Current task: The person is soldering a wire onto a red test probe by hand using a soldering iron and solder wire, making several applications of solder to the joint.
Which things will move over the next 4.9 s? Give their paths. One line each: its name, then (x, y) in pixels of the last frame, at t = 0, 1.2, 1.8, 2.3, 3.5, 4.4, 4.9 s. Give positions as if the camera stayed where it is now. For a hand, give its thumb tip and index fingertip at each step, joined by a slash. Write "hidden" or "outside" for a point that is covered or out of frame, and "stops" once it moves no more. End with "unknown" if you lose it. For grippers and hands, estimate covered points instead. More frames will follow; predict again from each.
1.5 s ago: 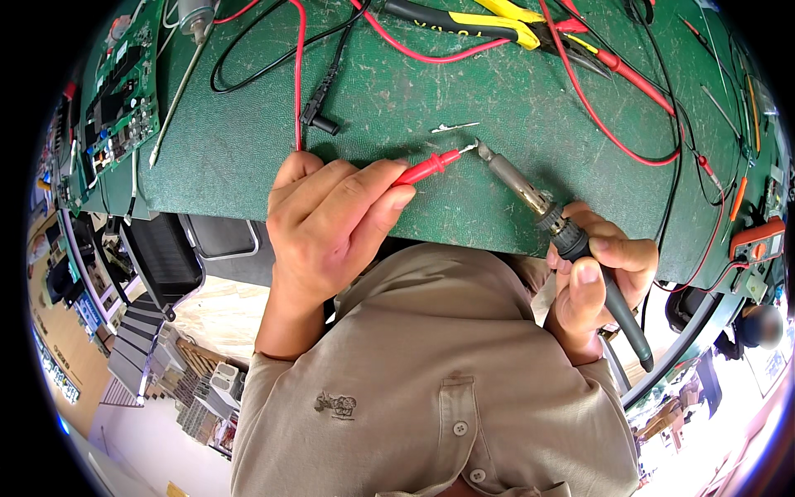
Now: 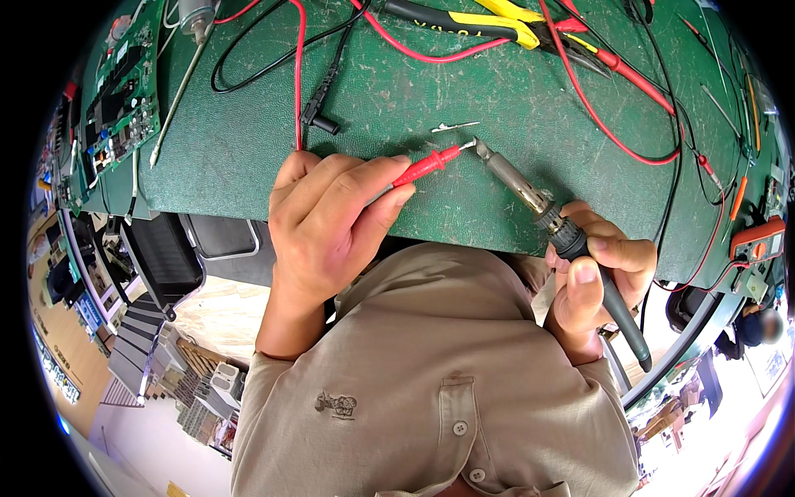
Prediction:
soldering iron: (564, 232) (562, 241) (566, 242) (568, 244) (596, 241) (700, 216) (686, 221)
red and grey test probe: (410, 174) (405, 173) (406, 176) (406, 174) (385, 161) (374, 128) hidden
left hand: (407, 184)/(400, 163) (411, 183)/(393, 168) (408, 181)/(386, 175) (408, 179)/(384, 178) (382, 172)/(368, 162) (392, 166)/(406, 144) (433, 165)/(466, 152)
right hand: (568, 267)/(601, 247) (565, 279)/(599, 252) (566, 282)/(602, 258) (565, 285)/(603, 263) (613, 289)/(627, 258) (713, 264)/(718, 236) (695, 254)/(702, 232)

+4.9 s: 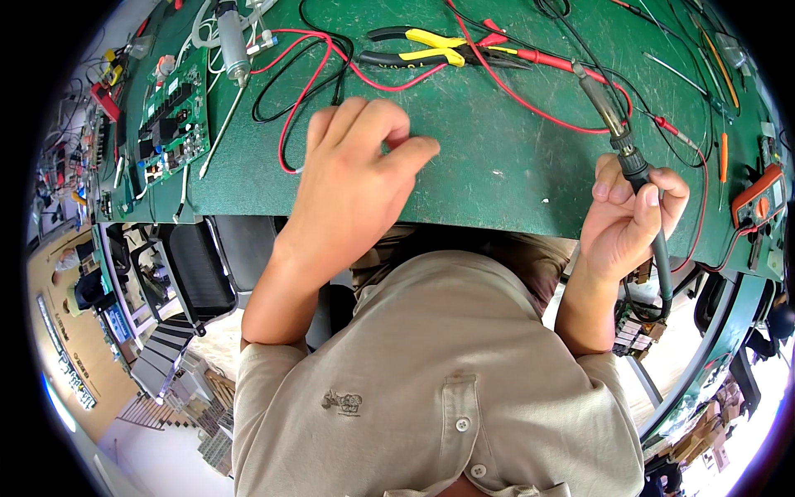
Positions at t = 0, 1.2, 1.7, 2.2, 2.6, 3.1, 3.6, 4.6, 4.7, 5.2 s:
soldering iron: (634, 165) (627, 164) (627, 164) (632, 162) (628, 145) (627, 150) (630, 156) (578, 197) (559, 205) (513, 209)
short thin metal wire: hidden (405, 179) (409, 183) (419, 177) (428, 171) (441, 165) (429, 166) (404, 170) (404, 167) (413, 165)
left hand: (405, 164)/(425, 149) (387, 211)/(392, 195) (378, 204)/(387, 190) (374, 189)/(375, 188) (409, 183)/(409, 180) (423, 181)/(425, 173) (410, 188)/(393, 180) (382, 182)/(379, 174) (384, 182)/(381, 176) (392, 176)/(388, 174)
right hand: (652, 192)/(655, 171) (649, 195)/(649, 173) (649, 193)/(650, 173) (652, 192)/(655, 174) (650, 184)/(653, 151) (648, 186)/(649, 156) (649, 185)/(655, 165) (600, 225)/(609, 197) (578, 229)/(592, 201) (520, 223)/(544, 203)

